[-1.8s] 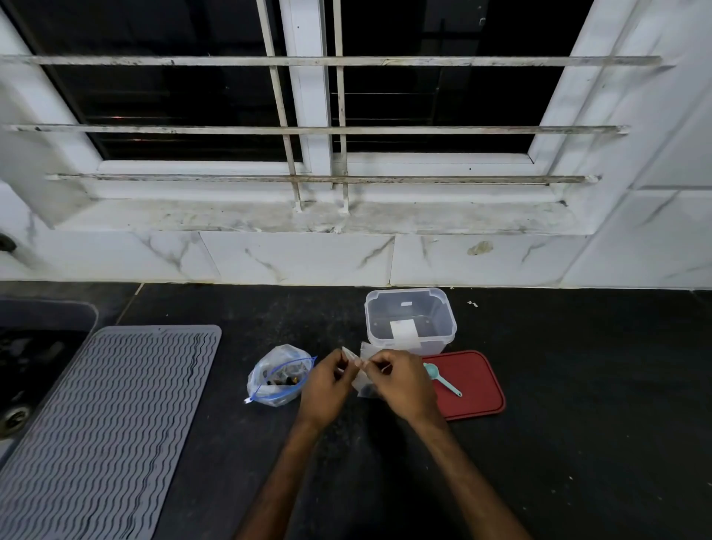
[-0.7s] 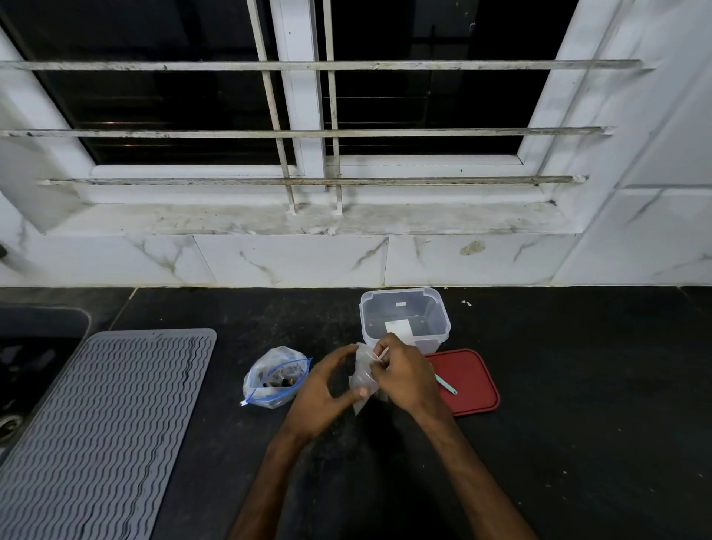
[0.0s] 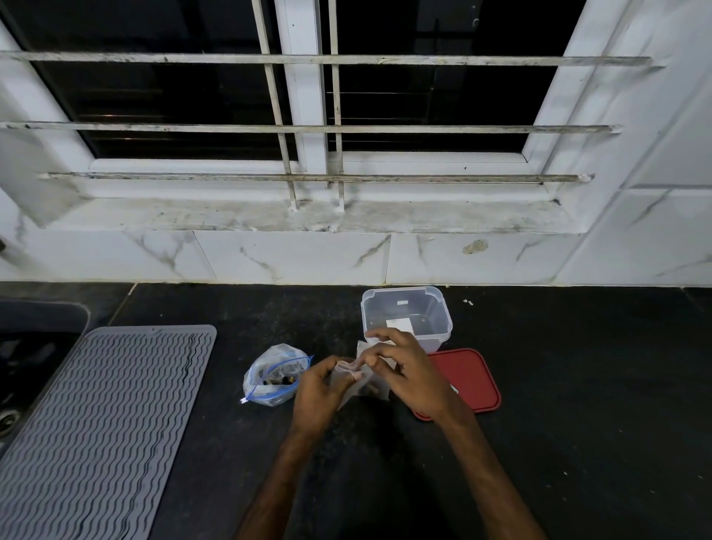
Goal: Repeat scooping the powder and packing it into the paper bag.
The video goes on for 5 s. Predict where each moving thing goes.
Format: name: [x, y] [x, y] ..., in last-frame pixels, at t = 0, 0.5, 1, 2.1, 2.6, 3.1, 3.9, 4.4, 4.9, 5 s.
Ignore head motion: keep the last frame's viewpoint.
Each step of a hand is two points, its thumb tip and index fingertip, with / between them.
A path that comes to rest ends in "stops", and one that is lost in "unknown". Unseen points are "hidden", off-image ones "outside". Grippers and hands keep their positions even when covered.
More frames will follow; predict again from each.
small translucent pouch: [355, 380] [354, 386] [362, 371] [383, 388] [376, 395] stops
plastic bag with blue zipper: [275, 374] [275, 374] [275, 374] [275, 374] [275, 374] [284, 386] [283, 387] [291, 374] stops
light blue measuring scoop: [453, 387] [453, 387] hidden [433, 368] [433, 372] [324, 359] [293, 388] [300, 385] stops
left hand: [359, 374]/[358, 367] [366, 376]/[369, 361] [365, 392]/[355, 356] [384, 412]/[374, 385] [361, 388]/[345, 370] [278, 391]/[241, 400] [270, 392]/[247, 371] [284, 375]/[265, 358] [286, 390]/[289, 383] [287, 384]/[287, 381]
right hand: [367, 359]/[359, 361] [372, 359]/[362, 348] [368, 380]/[360, 377] [439, 368]/[435, 353] [439, 383]/[446, 379] [333, 372]/[342, 373] [304, 393]/[309, 385] [306, 395]/[313, 398] stops

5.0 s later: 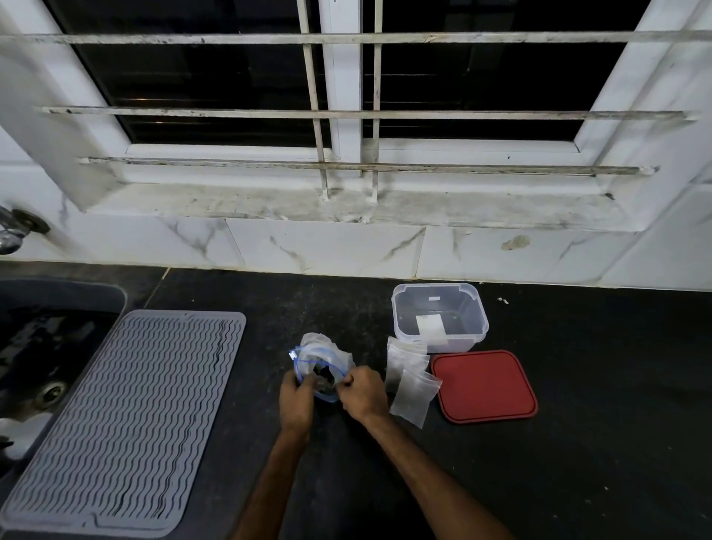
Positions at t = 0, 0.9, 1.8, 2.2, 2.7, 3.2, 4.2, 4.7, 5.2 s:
small translucent pouch: [415, 396] [415, 396] [415, 396] [431, 410] [429, 399] [424, 398] [419, 389] [413, 391] [402, 389]
light blue measuring scoop: [338, 382] [338, 379] [416, 369] [447, 373] [431, 381] [422, 374] [466, 377] [455, 362] [382, 345]
left hand: [317, 377]/[316, 374] [308, 361]/[304, 366] [355, 354]/[351, 335] [418, 389]/[423, 371] [412, 387]/[414, 387] [409, 384]/[411, 381] [406, 375]/[408, 371] [402, 378]/[405, 364] [296, 355]/[261, 343]
right hand: [336, 385]/[339, 392] [343, 380]/[344, 389] [430, 378]/[429, 381] [463, 380]/[462, 384] [443, 384]/[446, 391] [438, 391]/[439, 385] [482, 382]/[478, 387] [470, 371]/[465, 376] [393, 361]/[390, 370]

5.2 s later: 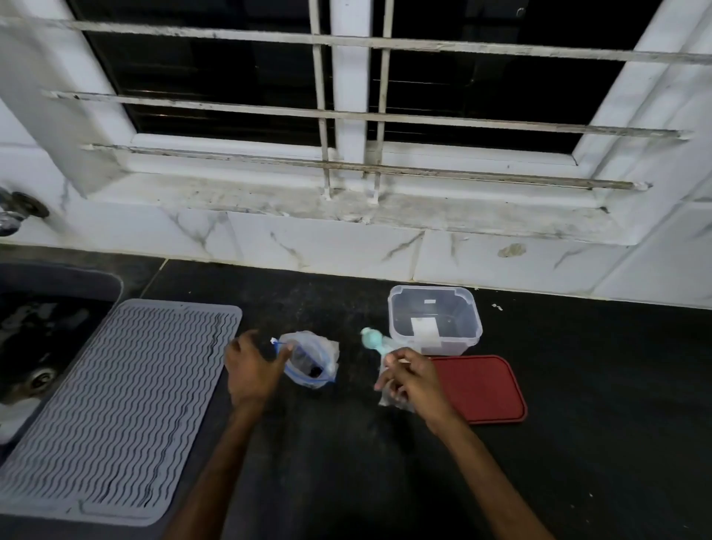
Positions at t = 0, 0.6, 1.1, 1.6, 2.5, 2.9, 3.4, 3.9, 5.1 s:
light blue measuring scoop: [376, 343] [321, 362] [327, 359] [332, 365] [333, 377] [337, 376] [334, 376] [332, 373] [399, 356]
left hand: [291, 349]/[256, 336] [292, 364]/[291, 374] [292, 369]/[287, 371] [294, 368]/[305, 364] [292, 363]/[297, 357] [302, 361]/[303, 359] [296, 361]/[309, 358] [290, 362]/[295, 365] [280, 363]/[267, 364]
right hand: [387, 359]/[383, 367] [333, 371]/[336, 363] [335, 370]/[339, 364] [338, 374]/[342, 369] [336, 375]/[336, 390] [342, 375]/[342, 393] [340, 374]/[340, 390] [345, 377]/[343, 386] [416, 364]/[410, 372]

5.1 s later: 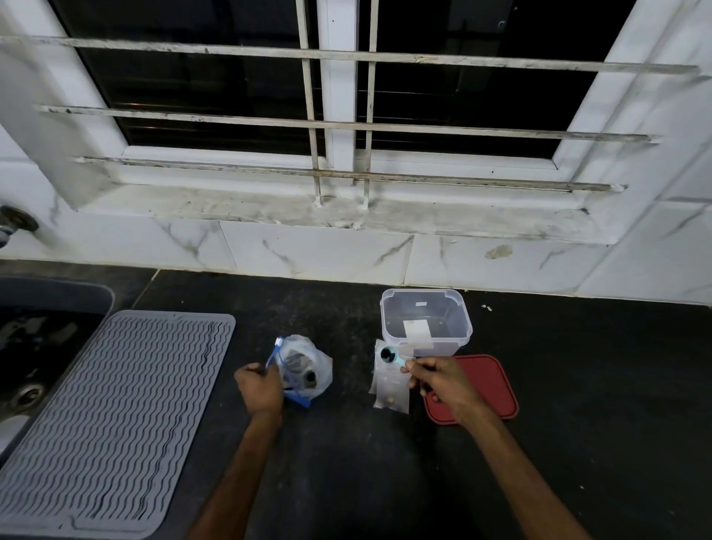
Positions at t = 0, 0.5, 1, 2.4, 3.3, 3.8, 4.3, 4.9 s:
plastic bag with blue zipper: [301, 370] [306, 377] [299, 381] [299, 381] [299, 381] [299, 381] [302, 374] [312, 359]
light blue measuring scoop: [393, 357] [404, 356] [408, 362] [410, 368] [418, 370] [430, 369] [316, 337] [348, 322]
left hand: [275, 368]/[263, 370] [283, 359]/[272, 354] [384, 371]/[377, 398] [384, 364]/[390, 377] [385, 362]/[390, 379] [376, 350]/[378, 370] [293, 377]/[287, 403] [292, 364]/[290, 357]
right hand: [409, 364]/[403, 372] [418, 362]/[414, 371] [424, 369]/[420, 377] [422, 376]/[421, 370] [434, 375]/[429, 383] [446, 380]/[438, 395] [295, 374]/[326, 356] [341, 363]/[349, 354]

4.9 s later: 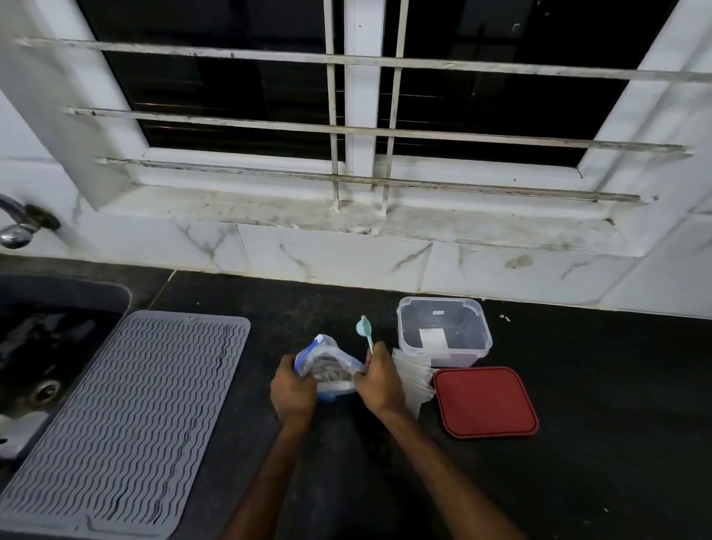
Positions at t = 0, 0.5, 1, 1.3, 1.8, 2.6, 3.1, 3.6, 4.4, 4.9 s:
plastic bag with blue zipper: [329, 367] [327, 355] [331, 349] [333, 350] [330, 353] [322, 353] [321, 353] [330, 357] [350, 365] [358, 369]
light blue measuring scoop: [366, 331] [357, 318] [359, 322] [359, 328] [359, 328] [355, 335] [338, 367] [337, 366] hidden hidden
left hand: [309, 372]/[306, 364] [321, 371]/[303, 354] [316, 349]/[306, 334] [322, 359]/[305, 336] [317, 371]/[310, 339] [309, 356]/[303, 356] [307, 363]/[308, 361] [315, 374]/[315, 374] [341, 374]/[332, 346] [308, 358]/[317, 364]
right hand: [358, 372]/[366, 363] [349, 359]/[359, 346] [343, 363]/[360, 351] [339, 361]/[357, 355] [341, 360]/[358, 355] [367, 341]/[370, 351] [347, 382]/[347, 371] [348, 379]/[346, 377] [342, 380]/[346, 381] [351, 379]/[347, 386]

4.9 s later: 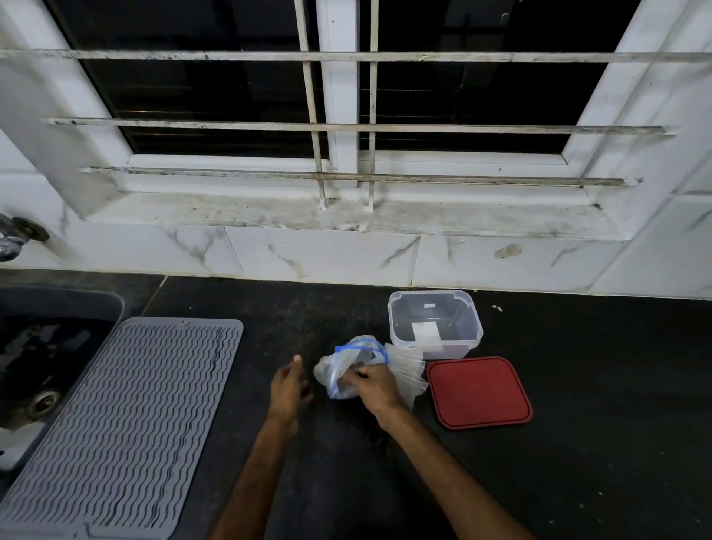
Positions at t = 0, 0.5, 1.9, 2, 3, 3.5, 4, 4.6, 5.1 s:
plastic bag with blue zipper: [349, 365] [335, 364] [324, 358] [323, 360] [302, 354] hidden hidden [317, 348] [315, 348]
light blue measuring scoop: hidden [335, 378] hidden hidden [318, 363] [319, 372] hidden hidden hidden
left hand: [299, 357]/[308, 362] [319, 383]/[330, 371] [263, 348]/[313, 330] [265, 351]/[312, 331] [308, 358]/[309, 352] unknown
right hand: [343, 376]/[339, 383] [339, 370]/[345, 385] [344, 384]/[336, 383] [342, 388]/[332, 386] [323, 359]/[325, 373] [319, 367]/[326, 371] unknown

